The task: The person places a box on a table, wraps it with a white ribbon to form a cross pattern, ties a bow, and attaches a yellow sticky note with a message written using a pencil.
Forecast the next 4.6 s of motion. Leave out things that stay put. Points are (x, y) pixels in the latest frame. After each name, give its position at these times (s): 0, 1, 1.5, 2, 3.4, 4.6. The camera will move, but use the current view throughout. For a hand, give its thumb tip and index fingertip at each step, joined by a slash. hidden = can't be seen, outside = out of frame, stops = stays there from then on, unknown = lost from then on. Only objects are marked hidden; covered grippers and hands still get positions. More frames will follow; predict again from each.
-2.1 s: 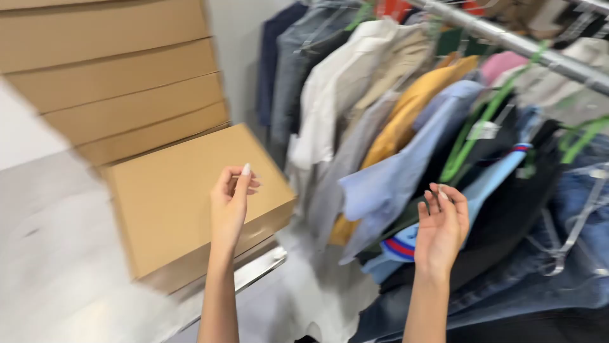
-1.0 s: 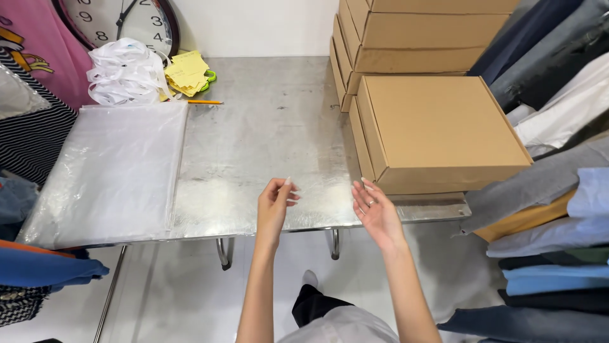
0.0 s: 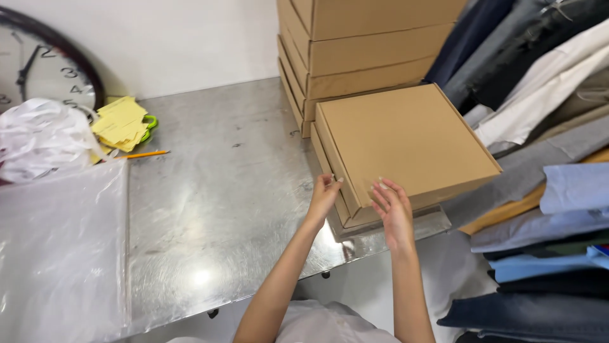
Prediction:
flat brown cardboard box: (402, 151) (407, 148) (404, 157) (309, 157) (236, 190) (232, 187)
left hand: (342, 180)/(332, 176) (367, 165)/(347, 171) (355, 174)/(338, 176) (231, 192)/(240, 194) (209, 221)/(204, 211) (155, 254)/(160, 260)
right hand: (382, 189)/(384, 181) (385, 193)/(386, 211) (433, 191)/(425, 213) (405, 187)/(405, 188) (261, 212)/(258, 195) (306, 211)/(315, 210)

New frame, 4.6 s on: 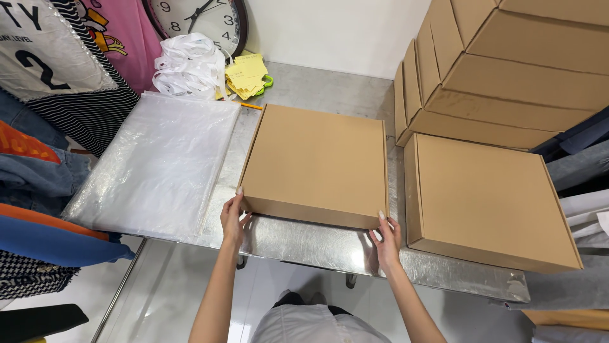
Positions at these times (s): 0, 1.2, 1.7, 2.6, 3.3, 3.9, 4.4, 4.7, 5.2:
long white ribbon: hidden hidden hidden (238, 96) (270, 132) (296, 147) (323, 176) (318, 176) (306, 187)
left hand: (242, 191)/(240, 198) (206, 140)/(210, 144) (224, 88)/(226, 91) (242, 118)/(240, 123) (233, 80)/(243, 79) (288, 110)/(297, 106) (229, 137)/(236, 131) (277, 160)/(286, 155) (180, 156)/(185, 147)
right hand: (380, 214)/(386, 217) (292, 173)/(294, 168) (276, 136)/(278, 136) (228, 63)/(223, 70) (287, 137)/(286, 139) (285, 133)/(288, 135) (381, 189)/(394, 188) (289, 190)/(286, 190) (404, 196)/(410, 203)

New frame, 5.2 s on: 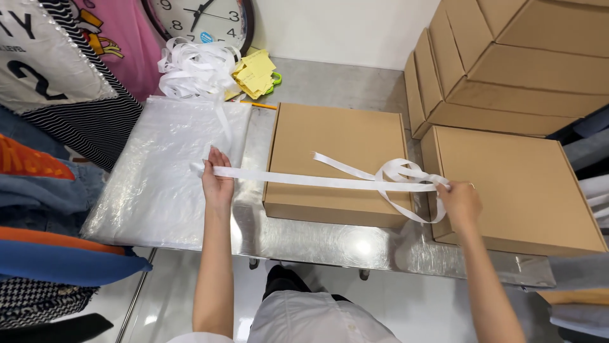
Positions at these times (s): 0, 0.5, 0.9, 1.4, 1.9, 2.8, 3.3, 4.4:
long white ribbon: (338, 183) (349, 182) (315, 172) (344, 175) (347, 161) (356, 185) (331, 167) (338, 151)
left hand: (206, 159)/(211, 149) (293, 156)/(317, 152) (186, 153)/(210, 151) (347, 170)/(351, 174) (278, 149)/(274, 150) (293, 159)/(292, 161) (302, 138)/(300, 139) (266, 137)/(261, 139)
right hand: (436, 186)/(442, 193) (311, 194)/(310, 196) (380, 175)/(382, 177) (357, 172)/(356, 166) (417, 168)/(416, 166) (431, 221)/(431, 214) (319, 156)/(315, 146) (410, 161)/(410, 162)

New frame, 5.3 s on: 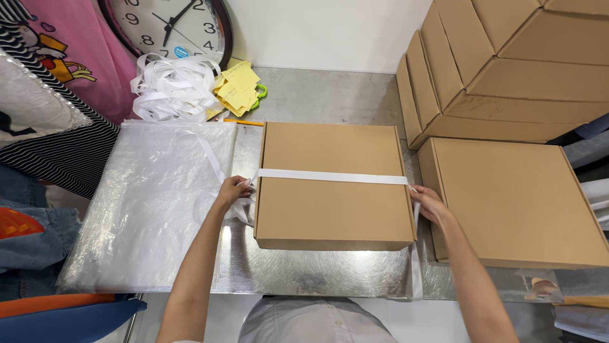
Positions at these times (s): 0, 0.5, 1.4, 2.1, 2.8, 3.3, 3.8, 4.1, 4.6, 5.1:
flat brown cardboard box: (333, 184) (333, 184) (333, 184) (331, 189) (345, 170) (347, 120) (338, 109) (339, 104) (337, 106) (340, 117)
long white ribbon: (333, 177) (332, 181) (334, 178) (331, 183) (333, 141) (281, 161) (328, 149) (343, 153) (340, 156) (350, 159)
left hand: (251, 180)/(251, 182) (244, 176)/(244, 180) (245, 177)/(246, 178) (255, 192)/(255, 195) (254, 181)/(258, 183) (268, 145)/(271, 143) (332, 138)/(335, 139) (350, 142)/(351, 143) (346, 147)/(350, 154) (354, 151)/(358, 155)
right hand: (405, 187)/(404, 186) (415, 176)/(412, 190) (419, 185)/(421, 186) (404, 199)/(402, 195) (414, 177)/(408, 176) (401, 153)/(395, 151) (357, 143)/(360, 138) (347, 145)/(349, 142) (348, 145)/(350, 145) (354, 147)/(356, 145)

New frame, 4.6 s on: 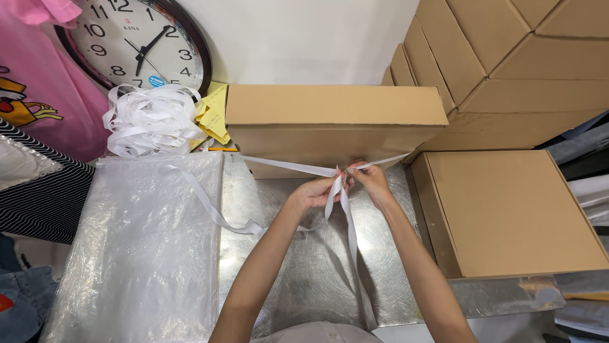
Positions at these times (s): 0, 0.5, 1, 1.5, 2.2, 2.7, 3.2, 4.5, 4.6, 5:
flat brown cardboard box: (332, 130) (335, 139) (333, 129) (329, 125) (325, 121) (327, 120) (329, 121) (316, 113) (297, 109) (276, 131)
long white ribbon: (340, 179) (349, 180) (344, 173) (341, 170) (335, 161) (328, 158) (330, 160) (325, 147) (309, 143) (264, 165)
left hand: (344, 170)/(349, 176) (352, 170)/(355, 174) (355, 158)/(354, 164) (353, 154)/(344, 162) (340, 155)/(331, 157) (314, 154)/(321, 159) (332, 129)/(337, 118) (317, 117)/(310, 59) (289, 113)/(279, 53) (224, 164)/(216, 85)
right hand: (347, 168)/(349, 167) (353, 169)/(354, 167) (359, 170)/(364, 163) (368, 166)/(370, 162) (335, 156)/(336, 156) (341, 155)/(344, 158) (332, 170)/(327, 170) (337, 181)/(336, 182) (338, 179)/(337, 178) (360, 158)/(352, 158)

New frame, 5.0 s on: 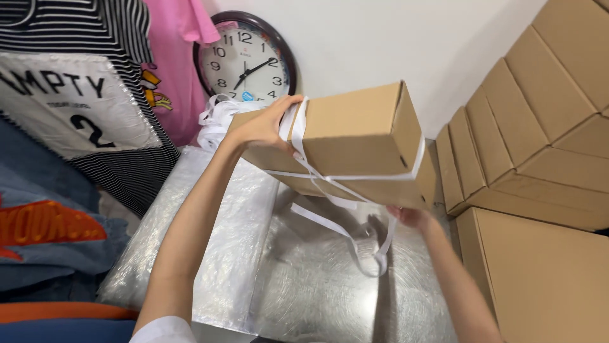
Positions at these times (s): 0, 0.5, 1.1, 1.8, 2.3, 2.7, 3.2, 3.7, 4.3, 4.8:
flat brown cardboard box: (338, 148) (336, 211) (343, 228) (365, 234) stops
long white ribbon: (317, 176) (296, 204) (352, 226) (375, 233) (376, 236) (377, 243) (379, 235) (373, 227) stops
left hand: (296, 161)/(306, 100) (282, 228)/(311, 169) (323, 265)/(350, 222) (358, 302)/(380, 283) (379, 283)/(377, 265) (388, 256)/(387, 247) (385, 226)/(390, 223) (377, 217)/(383, 215) stops
right hand: (402, 195)/(394, 194) (418, 149)/(405, 159) (390, 173)/(382, 161) (383, 218)/(391, 198) (381, 225)/(381, 212) (396, 214)/(388, 206) (405, 196)/(399, 182) (437, 192)/(465, 169) (382, 214)/(381, 210) (395, 210)/(394, 213)

